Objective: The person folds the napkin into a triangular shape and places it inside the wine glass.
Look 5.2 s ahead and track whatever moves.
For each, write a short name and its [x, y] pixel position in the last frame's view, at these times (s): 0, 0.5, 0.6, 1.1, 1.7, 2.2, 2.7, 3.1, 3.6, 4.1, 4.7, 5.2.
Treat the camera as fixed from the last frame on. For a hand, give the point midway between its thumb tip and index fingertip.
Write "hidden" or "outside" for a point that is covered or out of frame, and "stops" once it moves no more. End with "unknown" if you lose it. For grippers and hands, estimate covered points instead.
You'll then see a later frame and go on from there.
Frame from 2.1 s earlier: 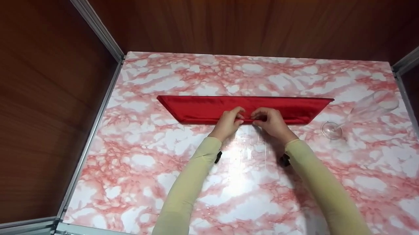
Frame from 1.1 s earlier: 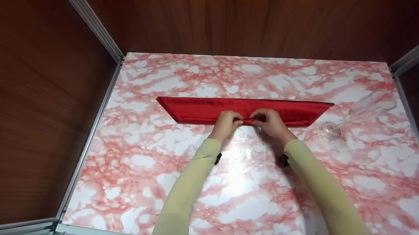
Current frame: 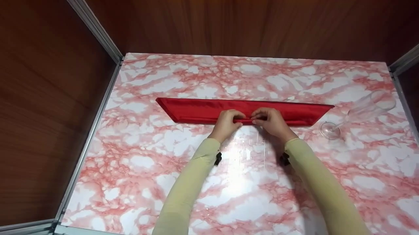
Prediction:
red satin napkin: [247, 112] [247, 112] [247, 112] [247, 112] [247, 113] [246, 113] [247, 115] [249, 117] [249, 121] stops

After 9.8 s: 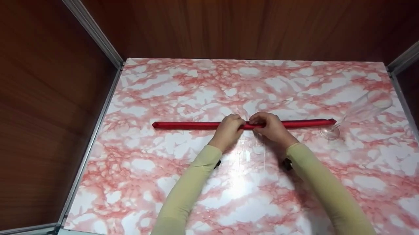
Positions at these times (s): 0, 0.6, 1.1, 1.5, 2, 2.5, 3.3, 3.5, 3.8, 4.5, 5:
red satin napkin: [247, 126] [248, 125] [249, 124] [249, 125] [250, 124] [245, 119] [254, 100] [257, 99] [257, 105] [265, 102] [266, 103]
left hand: [247, 125] [247, 125] [248, 125] [245, 125] [247, 120] [246, 113] [256, 96] [261, 93] [266, 89] [272, 73] [277, 73]
right hand: [255, 123] [254, 125] [257, 122] [257, 123] [259, 119] [254, 119] [265, 97] [269, 91] [275, 83] [286, 69] [288, 68]

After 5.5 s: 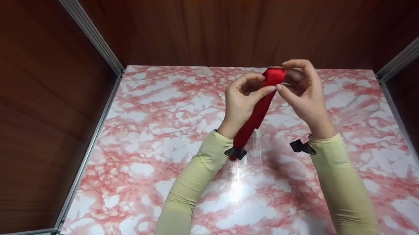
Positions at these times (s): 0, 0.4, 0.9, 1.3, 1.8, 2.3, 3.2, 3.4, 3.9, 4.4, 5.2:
left hand: [272, 81] [274, 82] [272, 81] [269, 83] [271, 81] [270, 77] [272, 79] [274, 86] [273, 83] [271, 80] [267, 92]
right hand: [283, 75] [275, 79] [277, 79] [274, 82] [273, 83] [271, 83] [273, 79] [273, 80] [272, 86] [269, 93] [268, 94]

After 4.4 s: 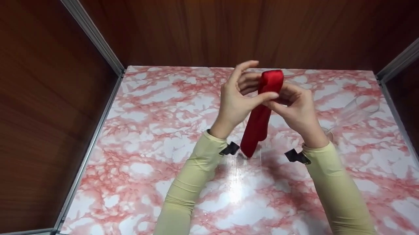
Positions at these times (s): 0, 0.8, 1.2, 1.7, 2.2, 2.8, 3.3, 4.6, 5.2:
red satin napkin: [262, 112] [261, 112] [261, 107] [254, 105] [255, 109] [260, 113] [262, 112] [264, 100] [263, 99]
left hand: [271, 80] [267, 92] [266, 95] [260, 105] [265, 120] [267, 128] [265, 127] [258, 114] [258, 113]
right hand: [269, 93] [268, 95] [269, 98] [276, 103] [268, 113] [265, 114] [266, 112] [263, 110] [264, 109]

